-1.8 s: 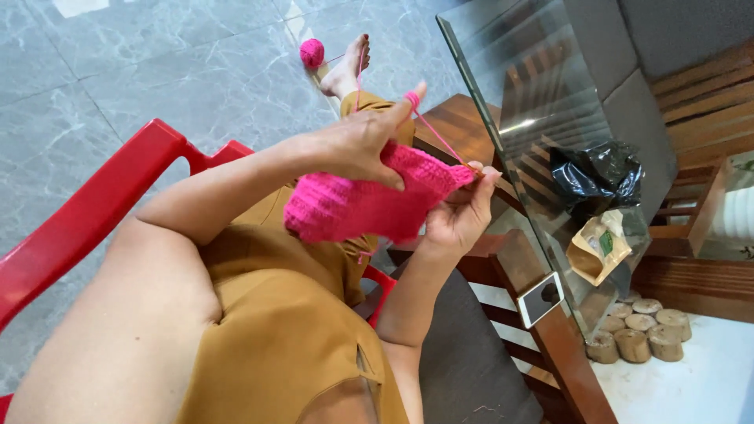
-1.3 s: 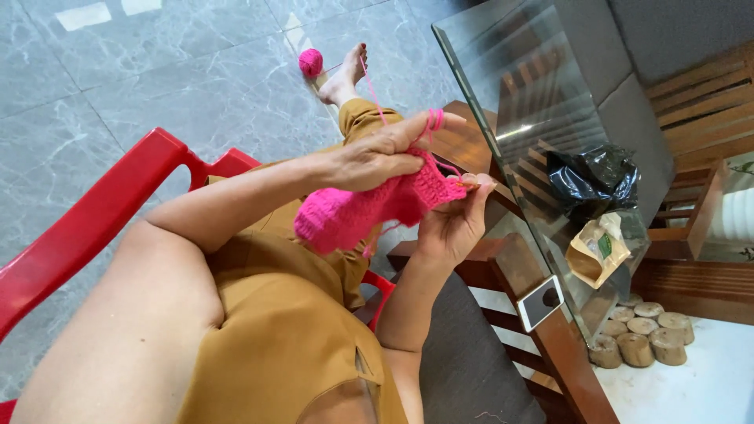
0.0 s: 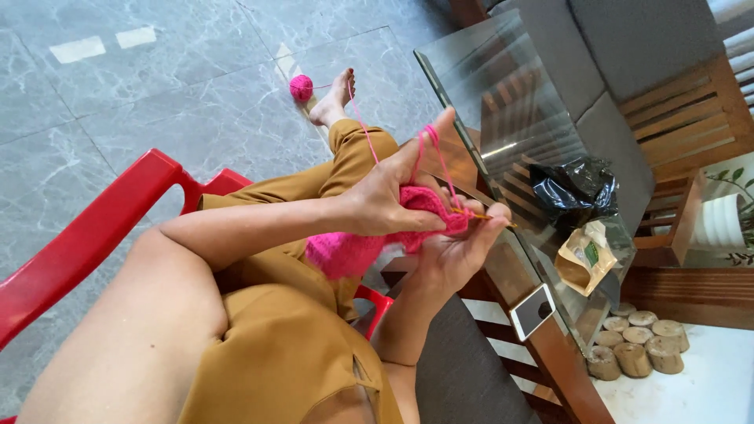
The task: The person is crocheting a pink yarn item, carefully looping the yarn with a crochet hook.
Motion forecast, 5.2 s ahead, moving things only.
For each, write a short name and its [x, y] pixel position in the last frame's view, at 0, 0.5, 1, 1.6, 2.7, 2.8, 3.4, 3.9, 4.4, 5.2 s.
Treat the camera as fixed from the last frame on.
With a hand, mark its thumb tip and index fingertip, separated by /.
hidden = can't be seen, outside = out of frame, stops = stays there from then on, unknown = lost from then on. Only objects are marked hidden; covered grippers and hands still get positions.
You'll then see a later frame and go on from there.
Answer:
pink crocheted piece: [383, 233] [395, 221] [370, 245] [402, 214] [372, 204] [376, 199] [381, 233] [359, 196] [401, 204] [382, 220]
orange crochet hook: [481, 217] [475, 209] [478, 215] [482, 232] [485, 242] [481, 248] [447, 226] [477, 256] [471, 235] [488, 268]
left hand: [446, 232]/[455, 121] [450, 233]/[462, 139] [423, 178]/[457, 182] [452, 233]/[461, 140] [417, 211]/[469, 157] [418, 200]/[462, 153] [440, 205]/[461, 131] [416, 214]/[460, 186] [451, 208]/[467, 202] [444, 208]/[472, 184]
right hand: [505, 224]/[491, 212] [497, 219]/[489, 217] [500, 221]/[493, 215] [495, 238]/[487, 236] [500, 244]/[501, 242] [489, 250]/[488, 251] [450, 238]/[455, 221] [494, 260]/[496, 259] [476, 236]/[478, 249] [499, 276]/[500, 273]

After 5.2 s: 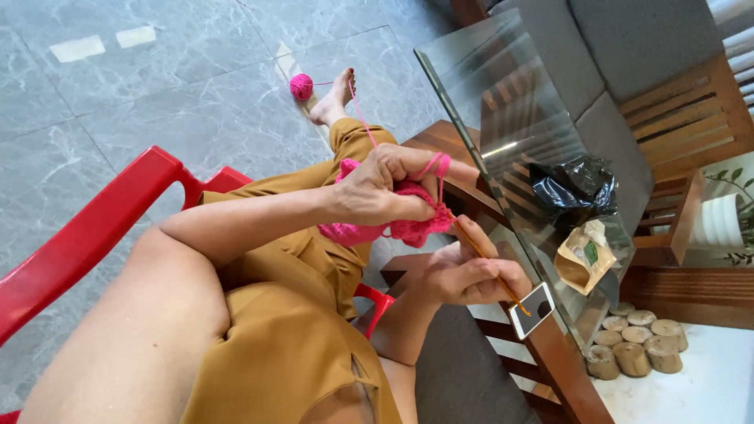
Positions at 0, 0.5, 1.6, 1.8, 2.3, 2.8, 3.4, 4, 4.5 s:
pink crocheted piece: [383, 218] [376, 231] [372, 232] [371, 233] [394, 214] [397, 209] [372, 224] [365, 217] [366, 213]
orange crochet hook: [489, 266] [490, 257] [495, 272] [495, 260] [476, 230] [449, 224] [474, 244] [482, 263] [492, 254]
left hand: [445, 206]/[473, 182] [416, 217]/[467, 203] [420, 216]/[451, 208] [418, 217]/[452, 209] [452, 223]/[479, 120] [438, 206]/[460, 116] [430, 218]/[454, 108] [422, 207]/[474, 116] [421, 216]/[483, 161]
right hand: [499, 274]/[501, 272] [509, 267]/[510, 262] [508, 282]/[510, 277] [514, 269]/[514, 265] [491, 244]/[490, 243] [440, 226]/[449, 239] [480, 256]/[488, 252] [488, 278]/[500, 276] [506, 262]/[507, 256]

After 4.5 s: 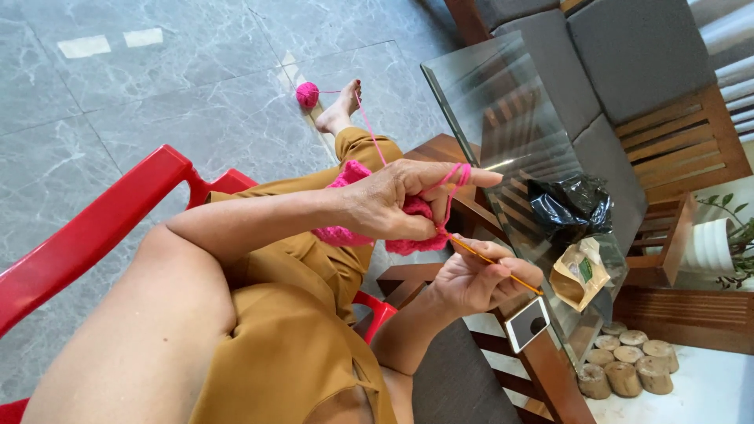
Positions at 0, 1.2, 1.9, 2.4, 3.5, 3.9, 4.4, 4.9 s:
pink crocheted piece: [377, 219] [382, 231] [379, 222] [361, 228] [399, 214] [403, 226] [391, 225] [399, 236]
orange crochet hook: [495, 265] [479, 250] [491, 267] [491, 284] [458, 213] [473, 219] [482, 227] [487, 234]
left hand: [430, 225]/[493, 174] [449, 230]/[484, 145] [447, 211]/[493, 154] [414, 235]/[475, 218] [470, 212]/[464, 178] [435, 195]/[469, 168] [449, 227]/[465, 208] [452, 227]/[446, 212]
right hand: [508, 274]/[509, 268] [490, 266]/[495, 264] [500, 282]/[506, 283] [499, 293]/[506, 291] [474, 226]/[470, 223] [491, 228]/[491, 231] [502, 234]/[498, 234] [504, 239]/[502, 239]

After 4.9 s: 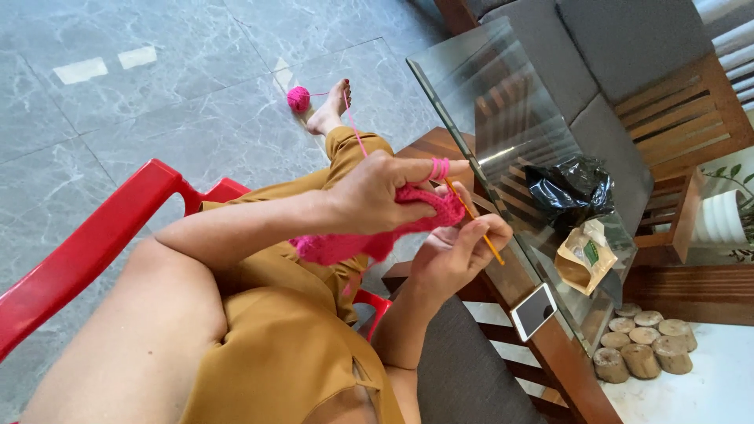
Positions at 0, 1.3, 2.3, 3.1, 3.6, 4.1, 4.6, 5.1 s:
pink crocheted piece: [383, 228] [360, 229] [374, 239] [373, 245] [375, 240] [365, 246] [352, 238] [358, 254]
orange crochet hook: [475, 220] [477, 227] [445, 225] [464, 231] [461, 234] [464, 238] [481, 264] [484, 246]
left hand: [435, 215]/[428, 201] [423, 230]/[452, 217] [438, 213]/[455, 160] [442, 238]/[460, 204] [445, 216]/[465, 134] [432, 227]/[465, 137] [420, 212]/[469, 146] [413, 223]/[466, 186]
right hand: [492, 225]/[491, 224] [498, 225]/[490, 223] [449, 240]/[463, 237] [483, 238]/[482, 239] [467, 238]/[468, 252] [482, 253]/[481, 249] [494, 272]/[497, 272] [503, 253]/[505, 247]

